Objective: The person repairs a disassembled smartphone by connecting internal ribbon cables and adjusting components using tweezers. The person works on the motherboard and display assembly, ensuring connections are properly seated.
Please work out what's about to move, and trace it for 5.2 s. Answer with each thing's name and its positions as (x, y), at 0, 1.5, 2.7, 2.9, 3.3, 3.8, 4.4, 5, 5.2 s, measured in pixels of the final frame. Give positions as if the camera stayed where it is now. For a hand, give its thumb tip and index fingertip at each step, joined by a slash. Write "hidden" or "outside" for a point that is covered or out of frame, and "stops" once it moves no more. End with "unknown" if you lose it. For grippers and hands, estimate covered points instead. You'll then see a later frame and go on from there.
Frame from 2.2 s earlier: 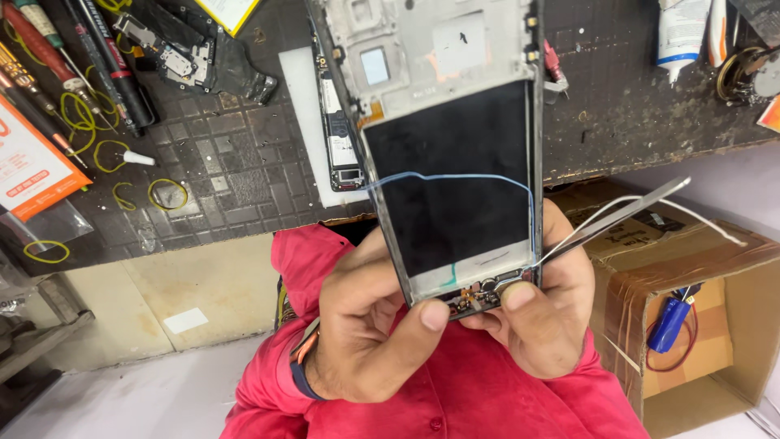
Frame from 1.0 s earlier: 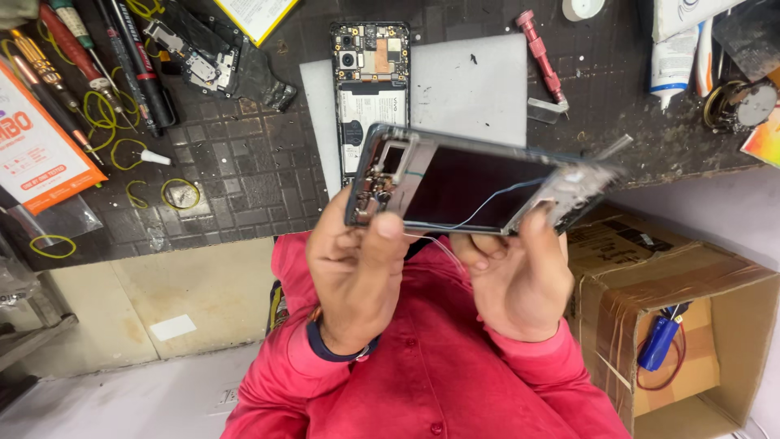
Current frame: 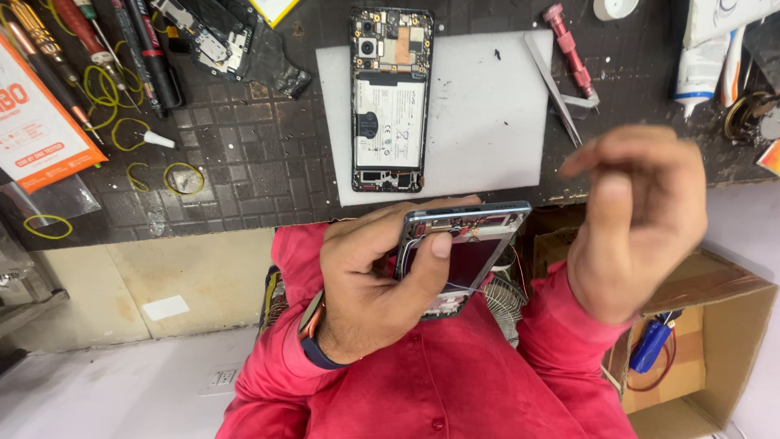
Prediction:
phone display frame with thin wires: (461, 254) (474, 260) (506, 270) (511, 276) (509, 278) (510, 279) (494, 271) (502, 284) (504, 282)
left hand: (444, 235)/(459, 202) (467, 240)/(470, 207) (482, 284)/(494, 240) (489, 288)/(501, 251) (479, 292)/(500, 255) (479, 306)/(500, 255) (478, 277)/(483, 239) (480, 297)/(494, 255) (480, 301)/(494, 257)
right hand: (595, 169)/(606, 145) (492, 224)/(516, 223) (521, 270)/(547, 216) (525, 275)/(546, 225) (526, 270)/(541, 229) (523, 266)/(532, 235) (529, 276)/(530, 228) (512, 284)/(533, 245) (510, 283)/(529, 252)

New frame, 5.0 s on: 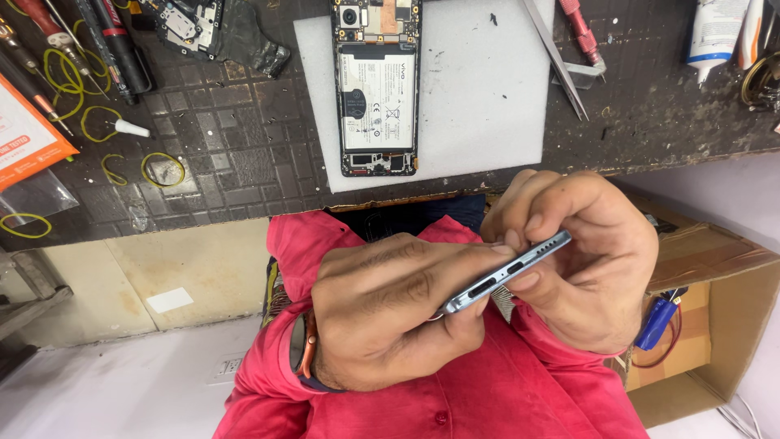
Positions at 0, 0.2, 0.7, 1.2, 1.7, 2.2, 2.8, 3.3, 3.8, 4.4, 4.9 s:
phone display frame with thin wires: (503, 274) (505, 273) (504, 284) (436, 330) (428, 330) (450, 298) (486, 197) (504, 204) (505, 171) (527, 175) (533, 95)
left hand: (479, 289)/(494, 245) (479, 294)/(494, 247) (481, 297)/(502, 255) (437, 268)/(461, 258) (453, 258)/(477, 249) (452, 238)/(472, 232) (411, 189)/(424, 154) (411, 198)/(419, 185) (408, 205)/(421, 196) (432, 258)/(434, 262) (416, 275)/(370, 293)
right hand: (514, 274)/(538, 230) (511, 273)/(532, 238) (514, 286)/(536, 258) (555, 253)/(572, 233) (473, 273)/(488, 265) (530, 227)/(562, 194) (520, 245)/(551, 177) (569, 207)/(604, 154) (573, 198)/(565, 151) (583, 177)/(573, 142) (576, 85)/(566, 75)

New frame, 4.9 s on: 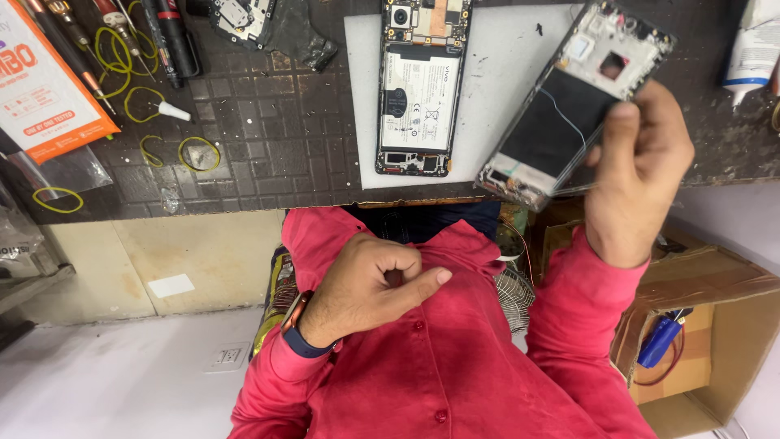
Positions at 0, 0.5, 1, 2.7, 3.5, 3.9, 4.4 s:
phone display frame with thin wires: (573, 107) (520, 76) (523, 77) (523, 77) (524, 78) (562, 73) (640, 129)
left hand: (442, 277)/(393, 291) (438, 264)/(385, 279) (457, 225)/(434, 232) (489, 199)/(504, 154) (492, 206)/(509, 161) (495, 213)/(504, 186) (513, 217)/(492, 172)
right hand: (622, 101)/(611, 90) (606, 72)/(596, 36) (583, 164)/(588, 150) (548, 176)/(566, 163) (567, 17)/(584, 5) (674, 11)/(689, 2) (758, 91)/(739, 96)

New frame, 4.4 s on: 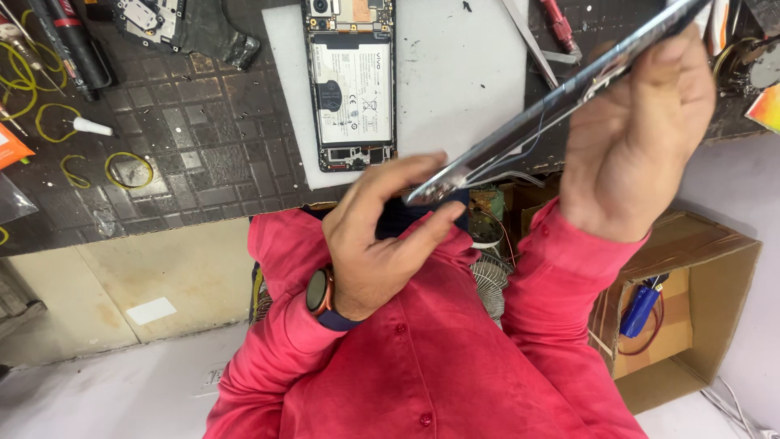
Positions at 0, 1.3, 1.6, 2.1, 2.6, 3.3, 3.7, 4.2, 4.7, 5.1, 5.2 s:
phone display frame with thin wires: (561, 101) (513, 169) (514, 167) (495, 163) (461, 143) (449, 173) (187, 120) (356, 104) (480, 99) (470, 90) (466, 90)
metal tweezers: (533, 43) (533, 43) (533, 43) (533, 43) (533, 43) (533, 43) (533, 43) (533, 43) (533, 43) (556, 14) (555, 13)
left hand: (451, 204)/(419, 160) (379, 225)/(363, 197) (385, 228)/(370, 198) (418, 226)/(408, 195) (388, 220)/(366, 189) (335, 223)/(315, 206) (207, 222)/(172, 203) (324, 202)/(293, 204) (418, 162)/(398, 153) (418, 159)/(392, 133) (418, 160)/(391, 137)
right hand: (661, 52)/(647, 58) (615, 166)/(614, 136) (622, 172)/(619, 127) (599, 161)/(601, 152) (531, 162)/(545, 156) (540, 173)/(579, 162) (413, 149)/(412, 115) (448, 152)/(429, 123) (542, 95)/(560, 74) (568, 100)/(567, 67) (569, 99)/(568, 73)

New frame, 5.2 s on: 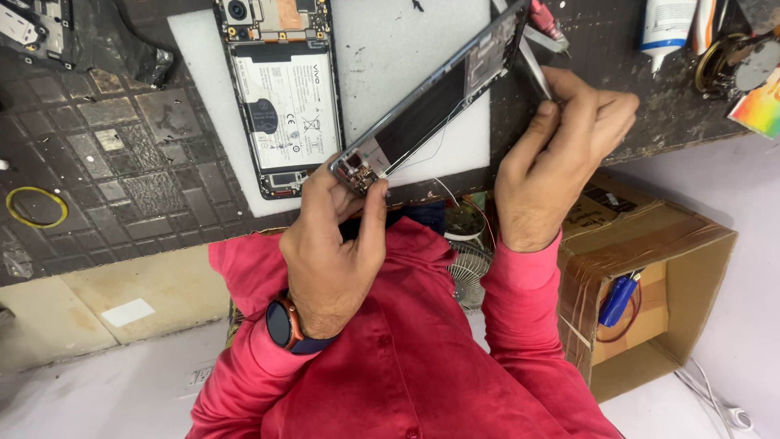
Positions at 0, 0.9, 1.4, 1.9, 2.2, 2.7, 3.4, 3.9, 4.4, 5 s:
phone display frame with thin wires: (433, 101) (454, 146) (442, 135) (416, 104) (419, 105) (423, 106) (422, 110) (432, 109) (426, 111) (434, 111)
metal tweezers: (524, 49) (685, 167) (640, 236) (558, 122) (553, 123) (546, 132) (539, 131) (575, 164) (538, 154) (532, 151)
left hand: (379, 188)/(346, 165) (331, 220)/(305, 197) (341, 239)/(311, 239) (367, 195)/(345, 176) (366, 194)/(344, 182) (367, 194)/(345, 182) (371, 192)/(345, 176) (372, 193)/(348, 168) (376, 193)/(353, 181) (377, 192)/(356, 169)
right hand: (548, 111)/(546, 83) (652, 178)/(616, 174) (569, 187)/(588, 178) (506, 116)/(527, 115) (502, 115)/(526, 115) (498, 119)/(524, 122) (495, 118)/(521, 123) (526, 137)/(548, 143) (498, 129)/(524, 129) (497, 128)/(520, 139)

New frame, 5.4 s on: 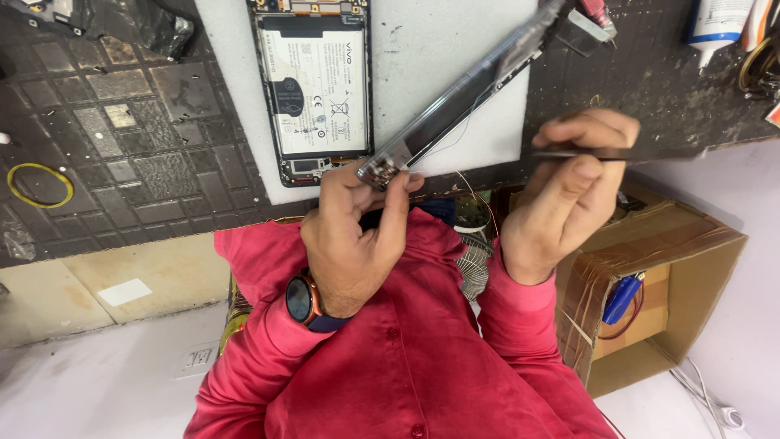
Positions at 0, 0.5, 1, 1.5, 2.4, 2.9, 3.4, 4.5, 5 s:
phone display frame with thin wires: (467, 94) (452, 95) (455, 96) (456, 96) (459, 98) (476, 100) (488, 97) (481, 95) (482, 95)
metal tweezers: (615, 154) (590, 148) (588, 142) (584, 146) (643, 171) (538, 132) (556, 117) (574, 158) (618, 179)
left hand: (402, 176)/(378, 167) (405, 178)/(373, 162) (405, 178)/(373, 155) (405, 181)/(373, 157) (404, 181)/(375, 156) (412, 183)/(386, 166) stops
right hand: (594, 155)/(579, 146) (566, 137)/(574, 129) (557, 127)/(569, 122) (555, 131)/(567, 128) (591, 154)/(583, 135) (498, 112)/(507, 107) (502, 107)/(507, 116) (548, 138)/(552, 125) (564, 149)/(555, 142)

